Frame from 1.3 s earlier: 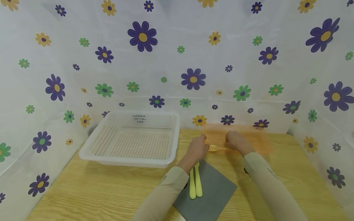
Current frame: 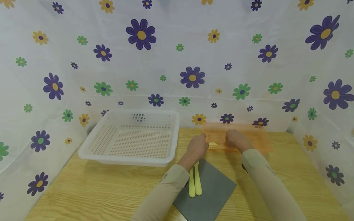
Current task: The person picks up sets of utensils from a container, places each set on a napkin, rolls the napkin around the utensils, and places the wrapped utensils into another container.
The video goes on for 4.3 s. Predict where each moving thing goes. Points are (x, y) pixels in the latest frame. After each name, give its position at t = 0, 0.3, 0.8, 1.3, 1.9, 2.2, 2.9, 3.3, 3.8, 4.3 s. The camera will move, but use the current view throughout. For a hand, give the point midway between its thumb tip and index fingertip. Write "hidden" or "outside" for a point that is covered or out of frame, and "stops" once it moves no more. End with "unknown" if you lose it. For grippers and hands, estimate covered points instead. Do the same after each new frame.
yellow plastic spoon: (224, 146) (224, 145) (223, 145) (223, 145) (223, 142) (223, 142) (226, 126) (228, 122) (221, 125) (216, 127)
right hand: (219, 142) (219, 141) (218, 141) (217, 141) (217, 141) (216, 140) (218, 128) (218, 123) (209, 126) (204, 130)

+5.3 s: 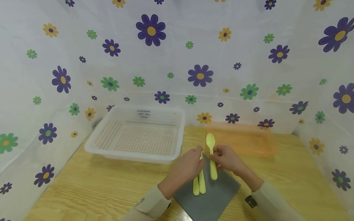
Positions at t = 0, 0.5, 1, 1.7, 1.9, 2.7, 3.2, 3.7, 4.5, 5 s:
yellow plastic spoon: (212, 156) (212, 164) (213, 167) (212, 170) (210, 171) stops
left hand: (196, 152) (189, 164) (186, 176) (184, 178) stops
right hand: (203, 153) (204, 161) (204, 164) (203, 167) (201, 168) (202, 169) (203, 170) (203, 169) (208, 183) (210, 189)

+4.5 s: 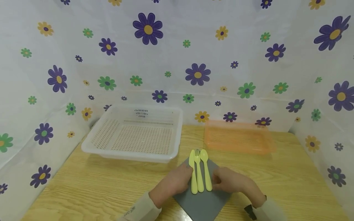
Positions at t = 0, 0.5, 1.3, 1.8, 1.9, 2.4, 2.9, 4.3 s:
left hand: (183, 175) (182, 177) (181, 179) (180, 179) (180, 180) (178, 187) stops
right hand: (206, 181) (208, 187) (208, 188) (209, 189) (209, 189) (211, 194) (209, 203) (208, 202)

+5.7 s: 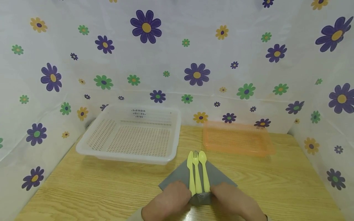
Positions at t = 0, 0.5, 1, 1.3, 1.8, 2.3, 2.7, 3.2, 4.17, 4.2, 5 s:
left hand: (179, 196) (175, 189) (174, 186) (174, 185) (178, 183) (177, 184) (179, 188) stops
right hand: (203, 192) (205, 189) (208, 187) (207, 188) (207, 187) (208, 189) (208, 194) stops

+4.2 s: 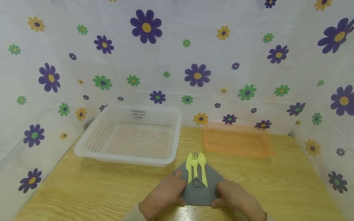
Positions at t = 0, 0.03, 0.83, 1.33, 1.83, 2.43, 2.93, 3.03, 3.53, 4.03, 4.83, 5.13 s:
left hand: (177, 192) (177, 192) (178, 192) (194, 190) (193, 186) (197, 191) (200, 189) (200, 188) (201, 188) (201, 187) (200, 188) (198, 189)
right hand: (209, 198) (209, 197) (210, 198) (210, 197) (210, 198) (211, 198) (212, 193) (212, 190) (214, 187) (213, 189) (208, 190) (207, 191)

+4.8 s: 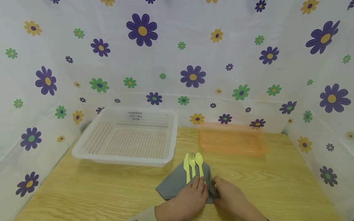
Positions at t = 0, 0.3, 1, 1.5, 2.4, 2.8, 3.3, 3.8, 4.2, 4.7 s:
left hand: (197, 186) (195, 187) (196, 185) (193, 185) (188, 187) (186, 189) stops
right hand: (206, 188) (204, 189) (203, 189) (206, 191) (198, 189) (196, 190) (194, 192) (200, 198) stops

